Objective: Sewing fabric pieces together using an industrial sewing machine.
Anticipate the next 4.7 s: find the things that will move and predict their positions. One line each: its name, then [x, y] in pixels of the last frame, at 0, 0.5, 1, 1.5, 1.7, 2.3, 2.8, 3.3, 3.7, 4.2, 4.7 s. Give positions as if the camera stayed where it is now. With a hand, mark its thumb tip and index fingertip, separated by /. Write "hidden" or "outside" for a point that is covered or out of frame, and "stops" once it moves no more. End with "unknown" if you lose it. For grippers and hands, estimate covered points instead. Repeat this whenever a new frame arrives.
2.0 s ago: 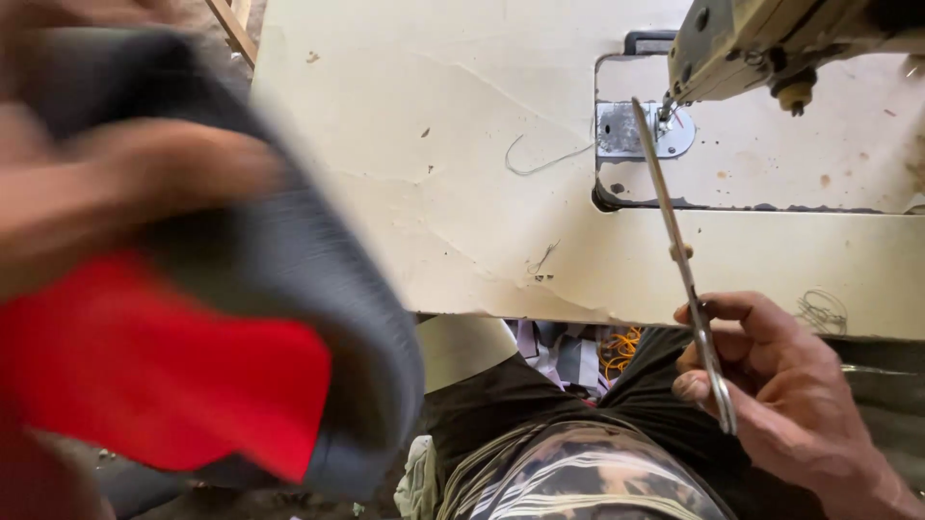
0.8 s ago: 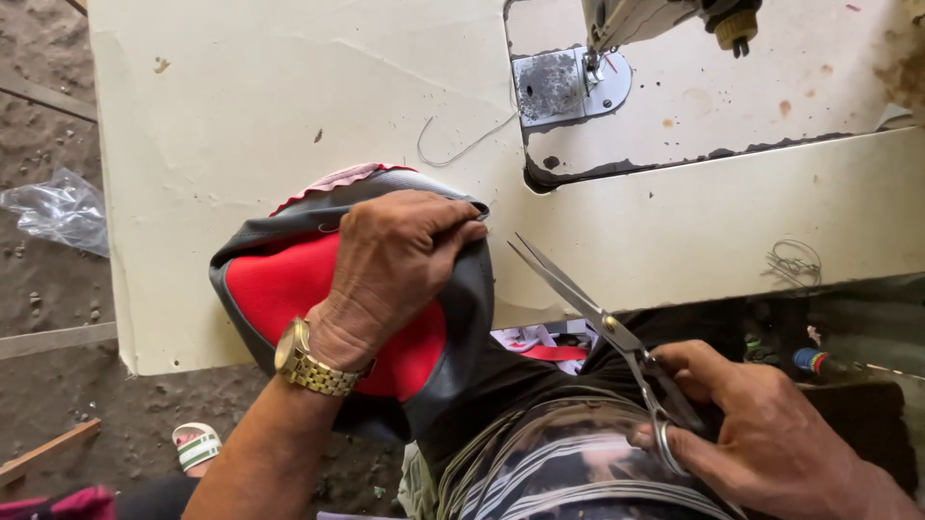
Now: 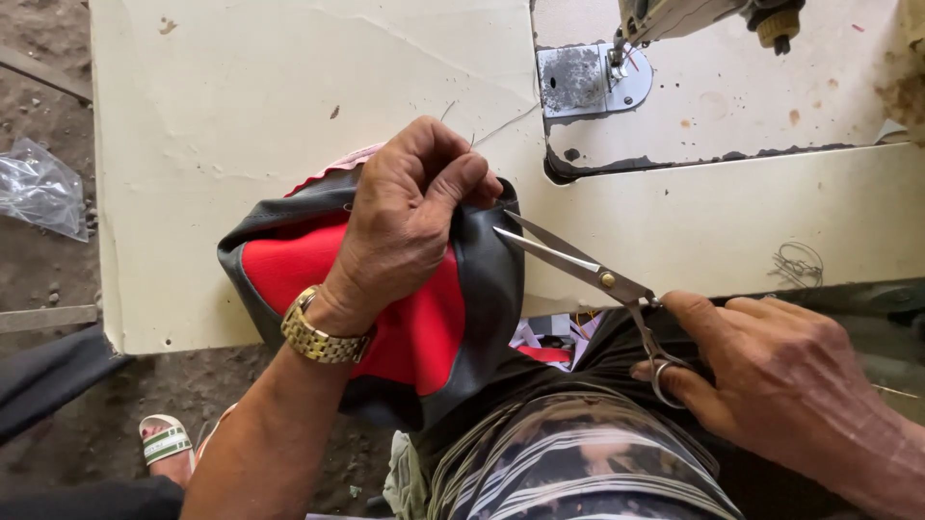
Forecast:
large metal scissors: [610, 282] [622, 268] [613, 261] [885, 174] [832, 197] [671, 283] [643, 252] [648, 243] [630, 239] [615, 248] [597, 230]
red and dark gray sewn cover: [376, 289] [375, 298] [378, 321] [390, 341] [392, 326] [392, 305] [387, 297] [395, 297] [371, 300] [392, 291] [395, 290]
left hand: [480, 157]/[477, 170] [466, 142]/[469, 158] [460, 147]/[465, 167] [237, 308]/[245, 319] [542, 254]/[485, 259] [479, 208]/[482, 218] [482, 194]/[487, 207] [477, 187]/[479, 204] [475, 230]/[465, 239] [474, 244]/[467, 257] [478, 245]/[471, 258]
right hand: [645, 367]/[672, 315] [653, 358]/[686, 303] [702, 341]/[694, 304] [891, 268]/[923, 223] [866, 285]/[871, 245] [713, 380]/[738, 307] [735, 322]/[726, 270] [738, 321]/[727, 267] [716, 319]/[716, 244] [711, 291]/[698, 272] [690, 273]/[660, 278]

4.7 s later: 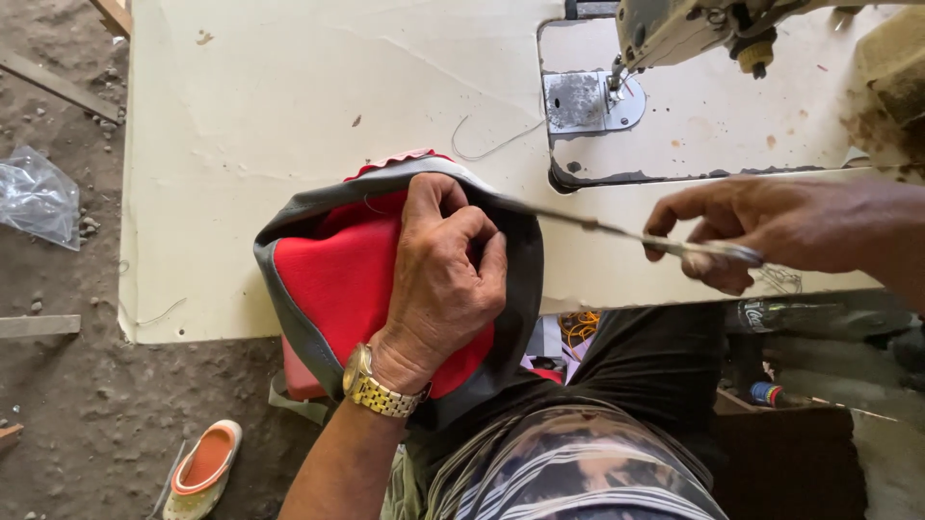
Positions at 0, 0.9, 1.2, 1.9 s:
large metal scissors: [596, 227] hidden hidden [857, 171]
red and dark gray sewn cover: [397, 286] [425, 302] [426, 307] [376, 349]
left hand: [493, 233]/[486, 245] [66, 387]/[96, 443] [356, 392]/[351, 354] [301, 435]/[285, 406]

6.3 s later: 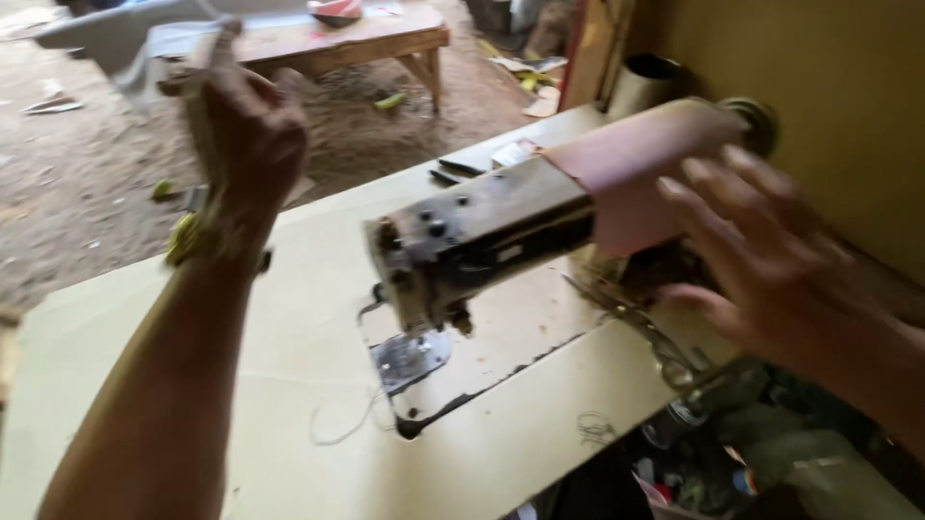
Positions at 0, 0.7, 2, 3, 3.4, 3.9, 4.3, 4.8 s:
red rounded leather panel: [643, 170] [754, 352] outside stops
left hand: [286, 70]/[264, 35] outside/[516, 386] outside unknown
right hand: [668, 284]/[673, 193] [788, 342]/[751, 360] outside unknown

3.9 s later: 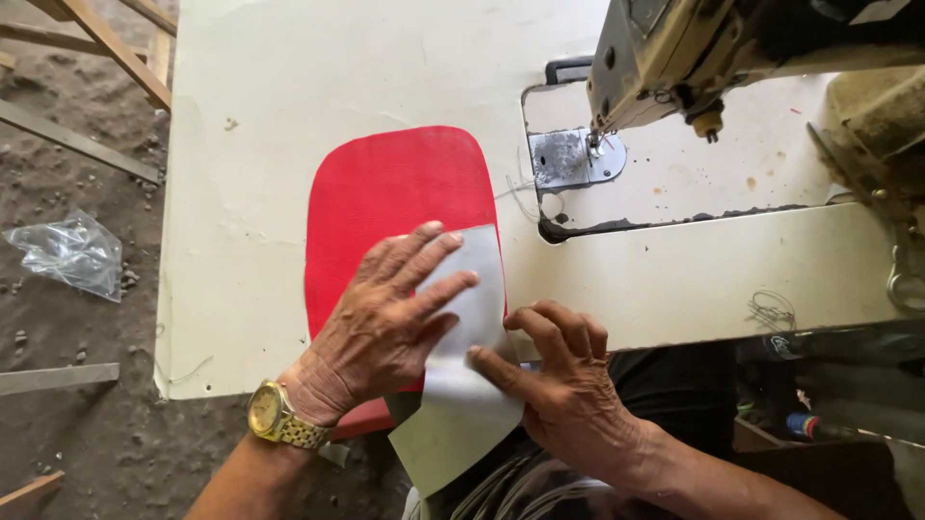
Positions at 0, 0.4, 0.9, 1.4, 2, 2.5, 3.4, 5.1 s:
red rounded leather panel: [402, 253] [402, 253] [402, 253] [421, 250] [475, 212] [486, 171] [483, 144] [479, 146]
light gray fabric strip: [460, 354] [465, 337] [467, 331] [496, 333] [551, 318] [558, 295] [561, 274] [553, 274]
left hand: [456, 311]/[475, 268] [473, 334]/[497, 283] [482, 338]/[501, 284] [518, 342]/[533, 283] [570, 294]/[588, 244] [585, 243]/[600, 199] [584, 229]/[600, 180] [580, 223]/[598, 180]
right hand: [524, 375]/[474, 353] [531, 373]/[470, 341] [526, 380]/[481, 343] [572, 370]/[516, 343] [612, 202]/[623, 161] [642, 145]/[648, 145] [726, 169]/[723, 169] unknown

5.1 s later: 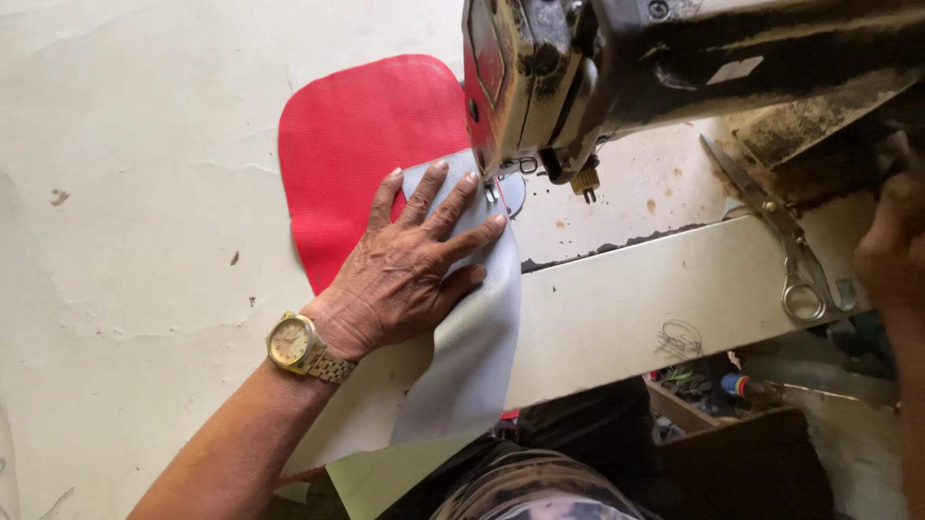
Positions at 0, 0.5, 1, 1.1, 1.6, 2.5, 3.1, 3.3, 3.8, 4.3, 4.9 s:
red rounded leather panel: [379, 185] [373, 230] [417, 252] [418, 253] [385, 207] [402, 193] [395, 187] [386, 197] [368, 164] [372, 138] [358, 127]
light gray fabric strip: [462, 329] [458, 359] [502, 369] [509, 370] [464, 342] [484, 345] [479, 338] [474, 337] [460, 314] [464, 297] [444, 290]
left hand: [486, 272]/[502, 224] [414, 380]/[475, 325] [480, 380]/[537, 339] [502, 353]/[527, 333] [451, 290]/[485, 287] [480, 311]/[522, 305] [481, 315]/[515, 307] [458, 324]/[513, 306] [458, 270]/[503, 271] [478, 265]/[506, 253] [471, 250]/[487, 258]

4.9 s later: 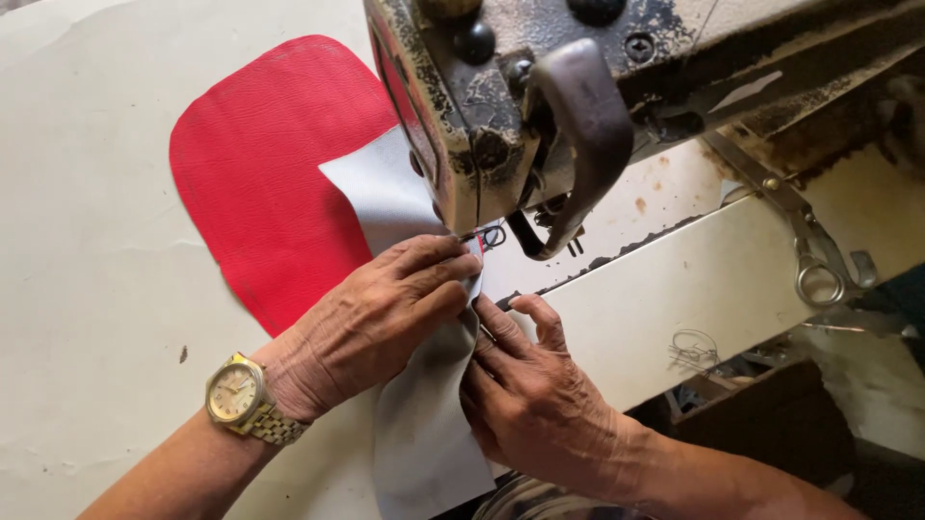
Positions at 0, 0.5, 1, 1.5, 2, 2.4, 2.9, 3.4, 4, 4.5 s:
red rounded leather panel: [292, 185] [304, 177] [298, 220] [297, 224] [291, 195] [277, 204] [274, 244] [264, 265] [286, 297] [297, 308]
light gray fabric strip: [426, 347] [430, 336] [443, 364] [451, 357] [444, 330] [449, 327] [457, 327] [461, 338] [454, 345] [464, 347]
left hand: [448, 300]/[467, 301] [442, 292]/[462, 305] [443, 293]/[469, 309] [437, 292]/[478, 309] [431, 292]/[472, 284] [407, 299]/[470, 280] [431, 286]/[469, 280] [409, 345]/[475, 285] [444, 309]/[467, 290] [442, 309]/[473, 291]
right hand: [478, 382]/[479, 386] [480, 373]/[483, 384] [491, 361]/[500, 376] [484, 367]/[490, 380] [485, 363]/[500, 368] [493, 355]/[506, 355] [510, 342]/[496, 336] [504, 372]/[493, 326] [476, 408]/[445, 381] [495, 420]/[465, 403]

